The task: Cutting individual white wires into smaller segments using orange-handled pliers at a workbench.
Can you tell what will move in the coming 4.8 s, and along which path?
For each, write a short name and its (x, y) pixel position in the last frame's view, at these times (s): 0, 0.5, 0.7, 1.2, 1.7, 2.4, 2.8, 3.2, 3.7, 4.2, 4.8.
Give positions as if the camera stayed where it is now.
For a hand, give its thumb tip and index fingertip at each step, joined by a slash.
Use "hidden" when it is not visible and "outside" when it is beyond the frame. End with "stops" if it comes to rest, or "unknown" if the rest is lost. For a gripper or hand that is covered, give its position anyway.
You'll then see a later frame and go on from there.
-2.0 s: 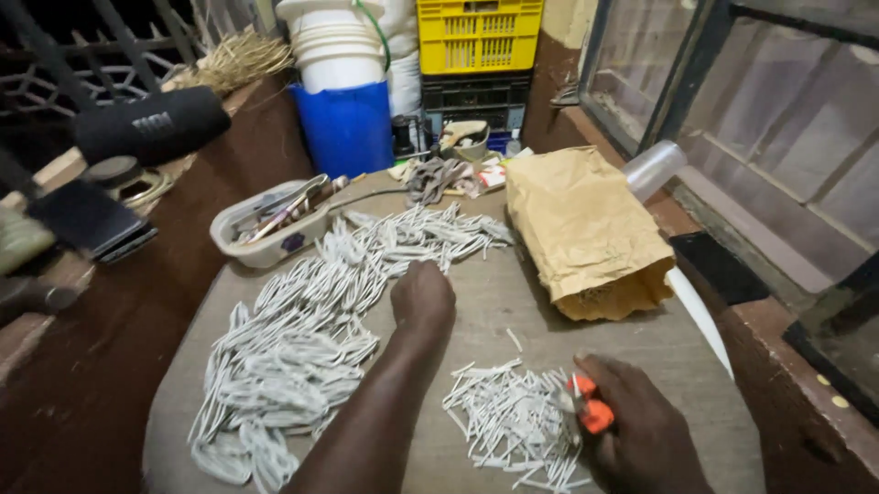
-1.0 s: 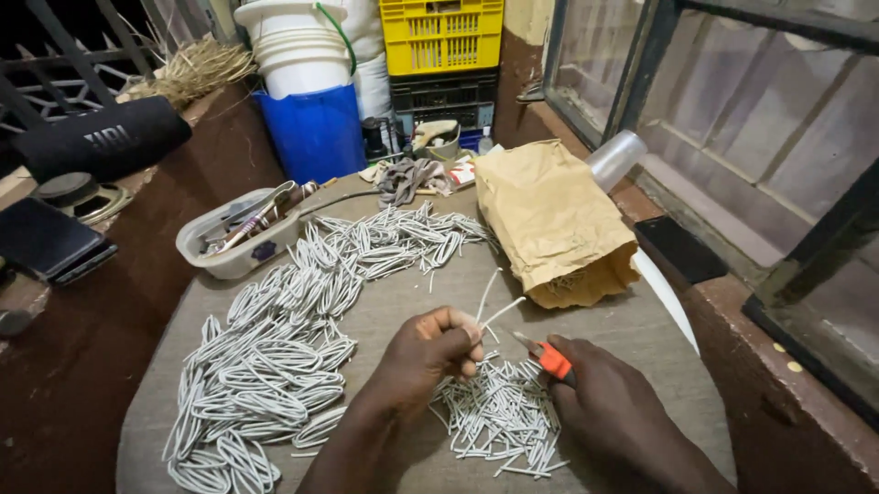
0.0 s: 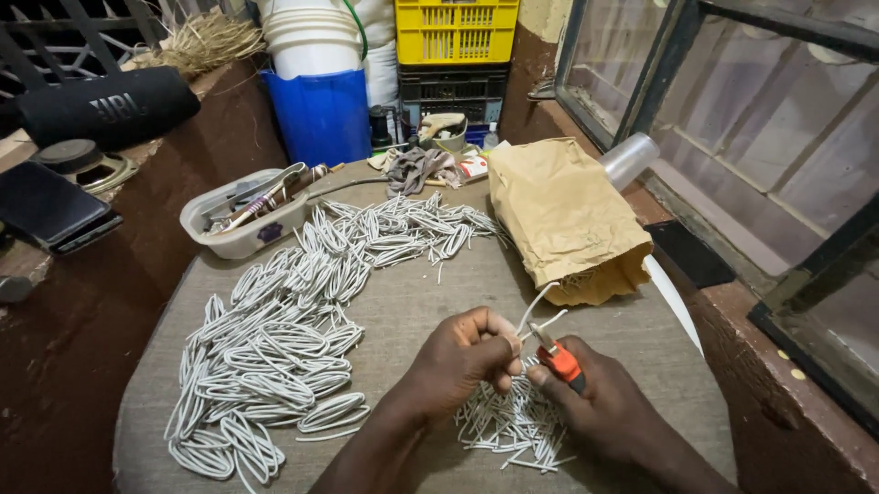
orange-handled pliers: (560, 362) (564, 375) (564, 378) (553, 364) (561, 369) (565, 406) (572, 406) (587, 371) (576, 379) (573, 379) (586, 360)
pair of white wire strands: (527, 321) (514, 338) (509, 341) (519, 337) (535, 341) hidden hidden hidden hidden hidden hidden
white wire strand: hidden hidden hidden hidden hidden hidden hidden hidden hidden (440, 286) (469, 312)
left hand: (513, 350)/(511, 348) (493, 357)/(494, 359) (484, 355)/(486, 367) (493, 357)/(496, 367) (520, 346)/(500, 379) (493, 376)/(520, 325) (538, 394)/(572, 389) (467, 266)/(470, 248) (431, 254)/(433, 253) (427, 294)/(438, 306) (463, 318)/(473, 325)
right hand: (534, 373)/(547, 377) (562, 401)/(566, 388) (546, 399)/(558, 388) (531, 383)/(552, 391) (556, 390)/(559, 375) (565, 429)/(548, 375) (588, 444)/(556, 390) (600, 395)/(580, 339) (596, 399)/(568, 346) (590, 398)/(565, 353) (575, 376)/(598, 378)

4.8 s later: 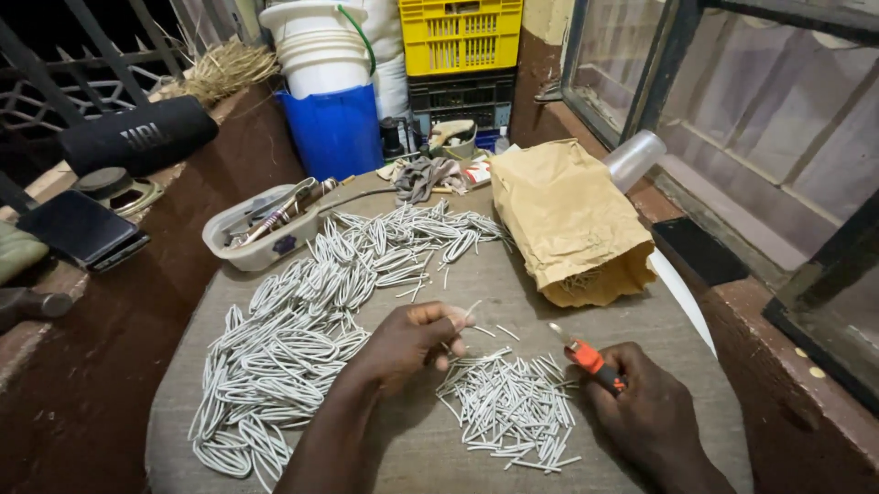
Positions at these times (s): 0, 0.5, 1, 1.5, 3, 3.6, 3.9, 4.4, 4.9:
orange-handled pliers: (589, 360) (558, 362) (549, 364) (563, 375) (551, 377) (545, 373) (552, 378) (568, 397) (571, 400)
white wire strand: (467, 314) (501, 331) (504, 334) (517, 345) (488, 350) (509, 342) (516, 345) (528, 376) hidden
left hand: (461, 321)/(471, 327) (495, 337)/(490, 333) (499, 339)/(486, 335) (509, 352)/(512, 376) (487, 342)/(474, 383) (513, 363)/(489, 387) (517, 367)/(522, 383) (526, 390)/(534, 418) (469, 333)/(465, 304)
right hand: (578, 376)/(602, 378) (569, 393)/(581, 392) (563, 397)/(572, 391) (557, 406)/(555, 374) (561, 409)/(547, 371) (548, 403)/(546, 352) (550, 408)/(551, 373) (574, 420)/(569, 397) (572, 428)/(566, 376)

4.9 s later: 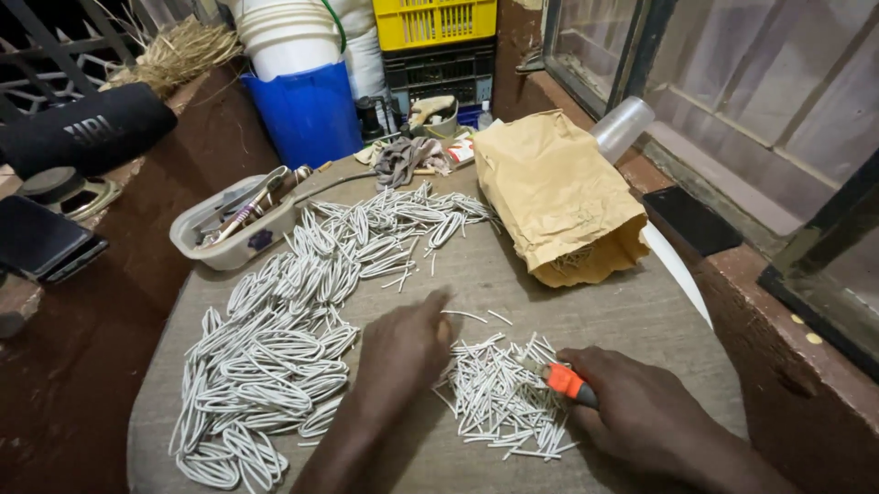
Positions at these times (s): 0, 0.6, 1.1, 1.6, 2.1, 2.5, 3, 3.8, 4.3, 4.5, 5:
orange-handled pliers: (566, 381) (557, 352) (548, 355) (544, 348) (556, 357) (561, 365) (560, 408) (573, 385) (558, 363) (562, 354) (559, 350)
short curved white wire: (464, 314) (509, 321) (515, 331) (513, 320) (525, 333) hidden hidden hidden hidden hidden hidden
white wire strand: hidden hidden hidden hidden hidden hidden hidden (414, 292) (462, 278) (514, 309) (519, 325)
folded white wire loop: hidden hidden hidden hidden hidden hidden hidden (436, 278) (451, 296) stops
left hand: (457, 321)/(452, 291) (489, 340)/(494, 349) (491, 350)/(500, 349) (491, 343)/(501, 338) (508, 347)/(493, 372) (501, 363)/(481, 383) (386, 283)/(398, 273) (395, 303)/(403, 319) (444, 294)/(459, 321) (491, 330)/(492, 352) (501, 348)/(526, 340)
right hand: (569, 410)/(560, 356) (552, 381)/(559, 361) (538, 384)/(536, 352) (531, 375)/(538, 357) (558, 379)/(560, 359) (541, 392)/(550, 392) (557, 443)/(536, 378) (569, 418)/(546, 381) (549, 391)/(548, 374) (553, 381)/(551, 351) (540, 374)/(535, 354)

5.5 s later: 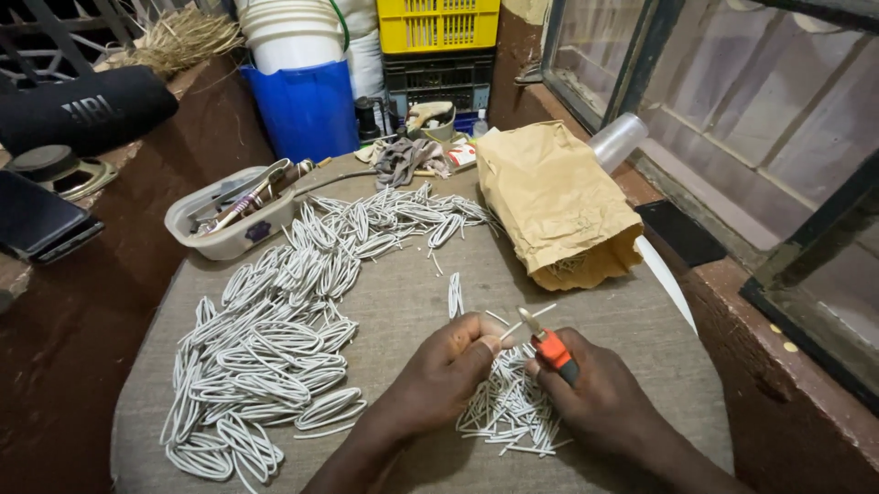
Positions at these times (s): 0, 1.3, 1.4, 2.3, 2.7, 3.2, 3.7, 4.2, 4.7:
orange-handled pliers: (552, 350) (550, 364) (549, 364) (547, 366) (544, 366) (541, 361) (558, 366) (554, 393) (581, 351)
left hand: (503, 339)/(509, 355) (493, 339)/(509, 305) (492, 338)/(506, 302) (501, 345)/(516, 310) (498, 349)/(524, 324) (496, 353)/(487, 366) (497, 347)/(498, 305) (497, 394)/(522, 377) (458, 301)/(461, 294)
right hand: (530, 365)/(543, 367) (533, 389)/(533, 377) (533, 389)/(531, 371) (531, 392)/(530, 345) (526, 389)/(523, 356) (552, 390)/(546, 361) (561, 388)/(541, 350) (559, 401)/(541, 366) (596, 379)/(579, 321)

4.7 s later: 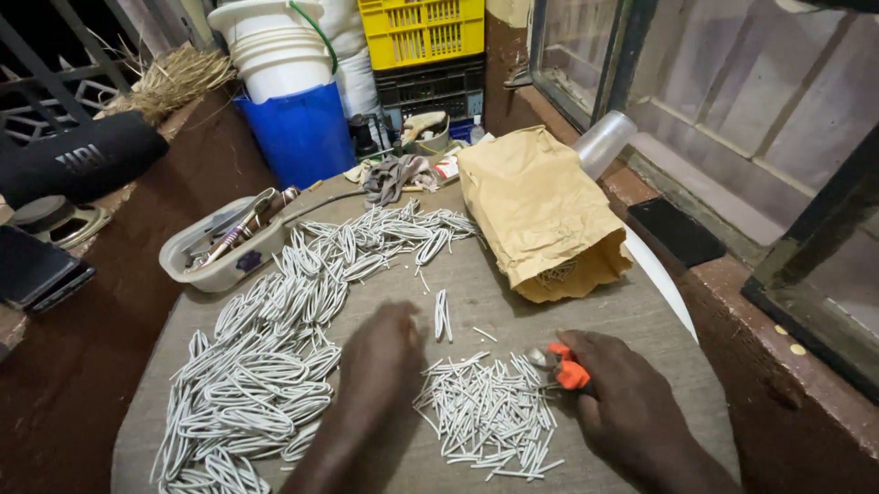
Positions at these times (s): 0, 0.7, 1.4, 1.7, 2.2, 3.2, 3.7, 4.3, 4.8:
orange-handled pliers: (567, 368) (562, 386) (565, 388) (569, 379) (569, 374) (576, 367) (564, 373) stops
brown paper bag: (541, 214) (541, 214) (541, 214) (541, 214) (541, 214) (541, 214) (541, 214) (541, 214) (518, 210)
folded white wire loop: (442, 314) (442, 314) (442, 314) (442, 314) (442, 314) (369, 292) hidden hidden hidden
short white wire piece: hidden (413, 302) (422, 351) (450, 357) hidden hidden hidden hidden hidden
left hand: (425, 329)/(431, 320) (374, 329)/(394, 335) (399, 356)/(409, 355) (426, 373)/(438, 355) (367, 363)/(395, 347) (376, 307)/(373, 312) (422, 356)/(429, 357) (437, 356)/(459, 352) (418, 349)/(445, 351)
right hand: (584, 396)/(563, 336) (587, 405)/(551, 354) (574, 396)/(566, 352) (588, 392)/(563, 345) (589, 386)/(567, 344) (578, 380)/(585, 346) (567, 406)/(575, 344) (552, 369)/(551, 311) (507, 294)/(484, 260)

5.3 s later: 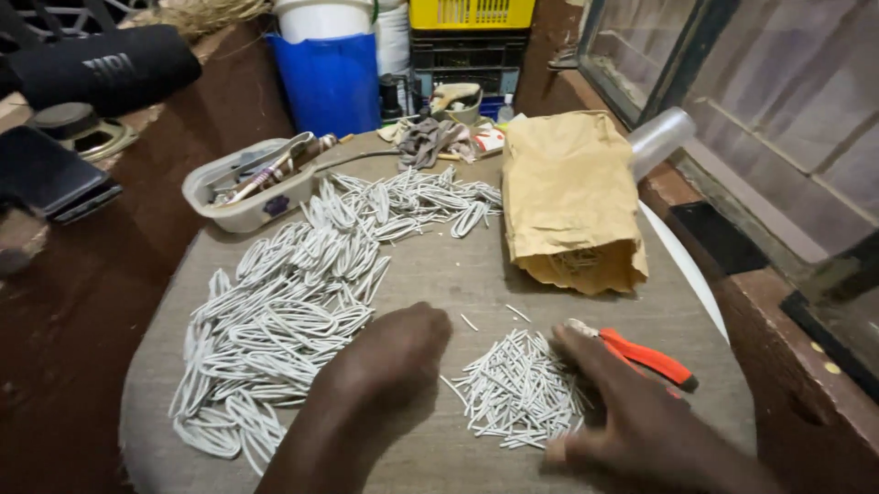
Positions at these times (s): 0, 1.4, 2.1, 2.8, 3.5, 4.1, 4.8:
brown paper bag: (571, 202) (571, 202) (566, 183) (571, 202) stops
bunch of cut white wire segments: (518, 388) (525, 341) (563, 273) hidden hidden hidden hidden
small bunch of cut white wire segments: hidden (524, 392) (524, 392) (524, 392) (508, 390) (491, 395) (509, 397)
left hand: (401, 360)/(430, 377) (511, 285)/(493, 249) (532, 244)/(518, 249) (493, 274)/(501, 259) (473, 317)/(502, 339) (449, 317)/(476, 332) (446, 328)/(477, 331)
right hand: (547, 461)/(558, 328) (501, 356)/(508, 342) (529, 250)/(535, 255) (569, 309)/(548, 308) (493, 424)/(516, 328) (487, 456)/(484, 332) (523, 467)/(502, 357)

